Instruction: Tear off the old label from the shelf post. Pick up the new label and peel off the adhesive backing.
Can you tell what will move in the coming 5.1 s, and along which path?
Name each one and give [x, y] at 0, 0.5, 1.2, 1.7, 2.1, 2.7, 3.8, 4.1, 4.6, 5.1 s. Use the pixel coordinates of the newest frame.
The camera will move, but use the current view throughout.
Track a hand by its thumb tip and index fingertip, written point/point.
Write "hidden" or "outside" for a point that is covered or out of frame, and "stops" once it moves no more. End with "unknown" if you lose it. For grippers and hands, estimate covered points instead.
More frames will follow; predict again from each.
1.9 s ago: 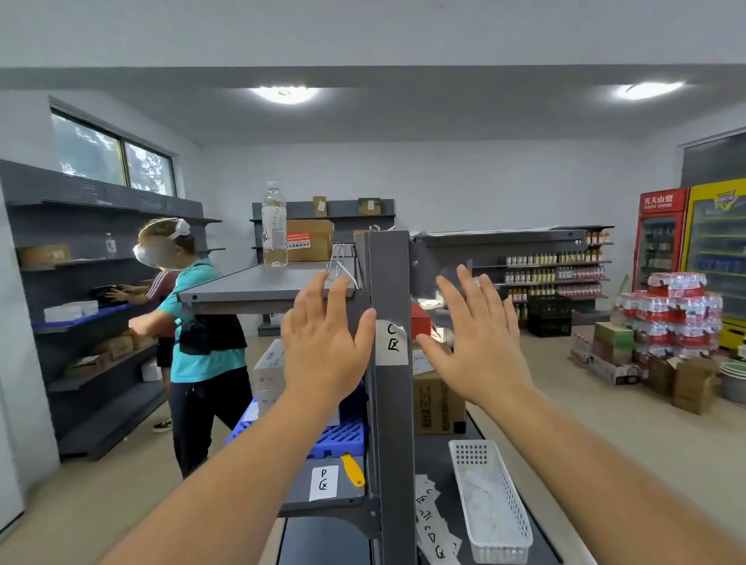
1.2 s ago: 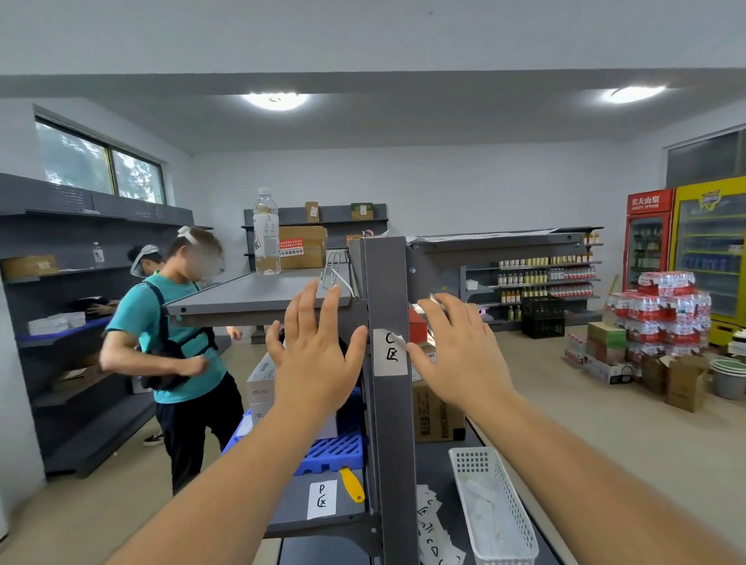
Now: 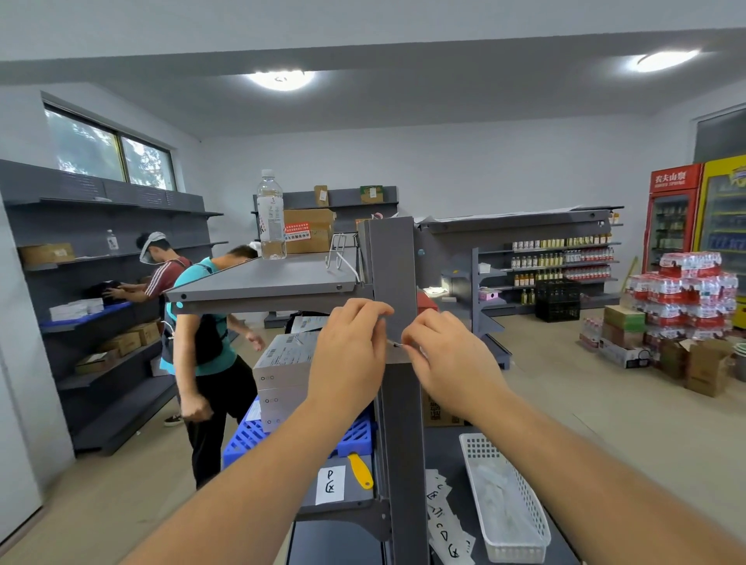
white label marked C区: [396, 352] [423, 327] [428, 330] [431, 345] [445, 353] [452, 348] hidden hidden hidden hidden
left hand: [377, 322]/[385, 313] [411, 317]/[417, 313] [423, 328]/[423, 326] [435, 351]/[440, 334] [440, 345]/[442, 333] [447, 339]/[452, 339] [355, 396]/[363, 392] [337, 402]/[343, 398] [340, 410]/[346, 399] [347, 487]/[345, 465]
right hand: [404, 343]/[402, 340] [431, 314]/[427, 320] [425, 325]/[425, 308] [435, 330]/[425, 330] [438, 347]/[431, 346] [457, 347]/[439, 343] [492, 433]/[489, 435] [495, 439]/[488, 445] [474, 415]/[464, 417] [461, 401]/[450, 401]

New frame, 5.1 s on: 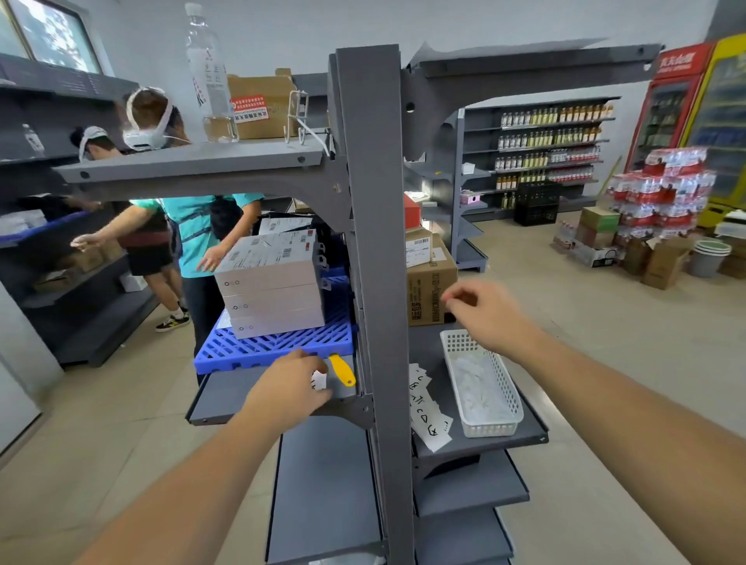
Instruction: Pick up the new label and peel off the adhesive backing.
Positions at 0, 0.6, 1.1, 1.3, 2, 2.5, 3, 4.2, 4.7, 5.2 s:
white label marked D区: [319, 380] [327, 377] [342, 308] [372, 290] [379, 305] [375, 301] [374, 309] [405, 297] [401, 314] [387, 278]
left hand: [329, 386]/[325, 366] [320, 387]/[318, 394] [324, 299]/[326, 304] [360, 303]/[358, 305] [380, 285]/[389, 281] [387, 292]/[390, 295] [389, 299]/[395, 303] [402, 308]/[407, 302] [390, 293]/[401, 299] [354, 278]/[368, 280]
right hand: [449, 297]/[437, 298] [448, 288]/[434, 288] [407, 286]/[398, 302] [379, 267]/[377, 304] [392, 287]/[389, 303] [416, 293]/[407, 302] [416, 303]/[410, 316] [409, 294]/[409, 305] [409, 294]/[404, 304] [444, 309]/[439, 319]

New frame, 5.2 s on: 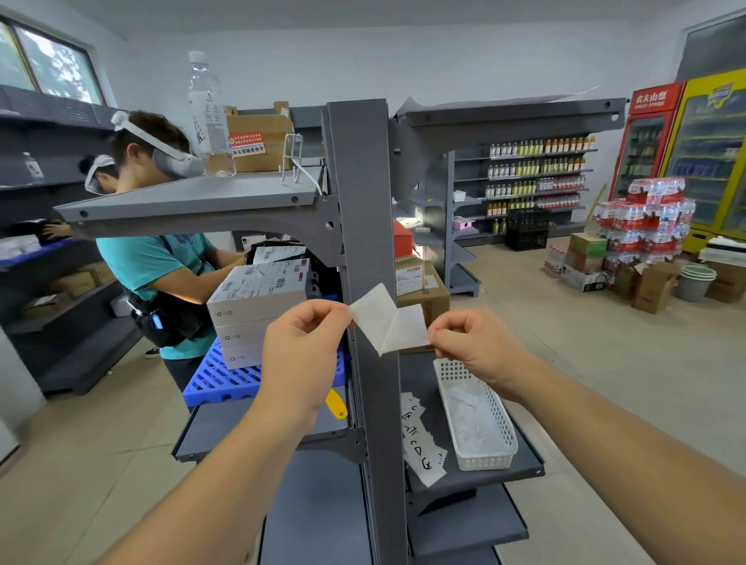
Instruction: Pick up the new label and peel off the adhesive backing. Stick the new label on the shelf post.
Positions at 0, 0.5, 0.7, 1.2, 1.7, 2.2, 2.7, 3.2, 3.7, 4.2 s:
white label marked D区: [374, 316] [372, 335] [375, 343] [367, 355] [374, 341] [384, 319] [373, 286] [372, 290] [372, 276] [371, 277]
white label backing paper: [407, 328] [467, 371] [464, 391] hidden hidden hidden hidden hidden hidden hidden
left hand: [344, 313]/[357, 315] [336, 323]/[346, 327] [341, 326]/[352, 333] [334, 337]/[342, 340] [342, 326]/[352, 329] [354, 313]/[365, 312] [359, 292]/[364, 298] [353, 289]/[362, 289] [357, 270]/[362, 279] [354, 270]/[361, 281]
right hand: [433, 341]/[428, 352] [471, 359]/[481, 374] [471, 374]/[481, 387] [467, 387]/[474, 391] [453, 328]/[449, 334] [363, 344]/[389, 339] [385, 309]/[390, 321] [391, 289]/[395, 300] [386, 268]/[391, 284] [385, 268]/[388, 282]

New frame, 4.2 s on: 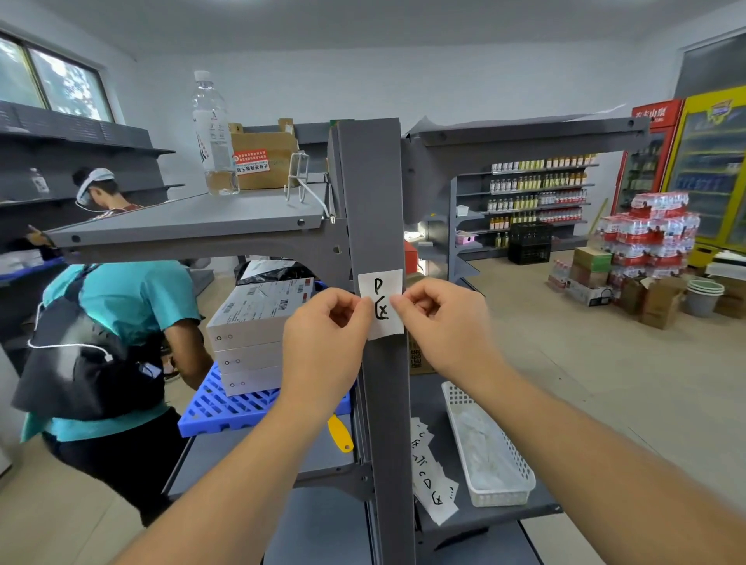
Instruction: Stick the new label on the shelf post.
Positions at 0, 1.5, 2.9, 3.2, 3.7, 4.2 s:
left hand: [364, 297]/[370, 310] [377, 318]/[353, 334] [375, 317]/[350, 336] [382, 317]/[353, 335] [359, 330]/[355, 343] [336, 314]/[327, 356]
right hand: [396, 294]/[400, 310] [394, 321]/[412, 337] [391, 316]/[408, 313] [386, 327]/[406, 322] [405, 325]/[406, 321] [454, 305]/[447, 304]

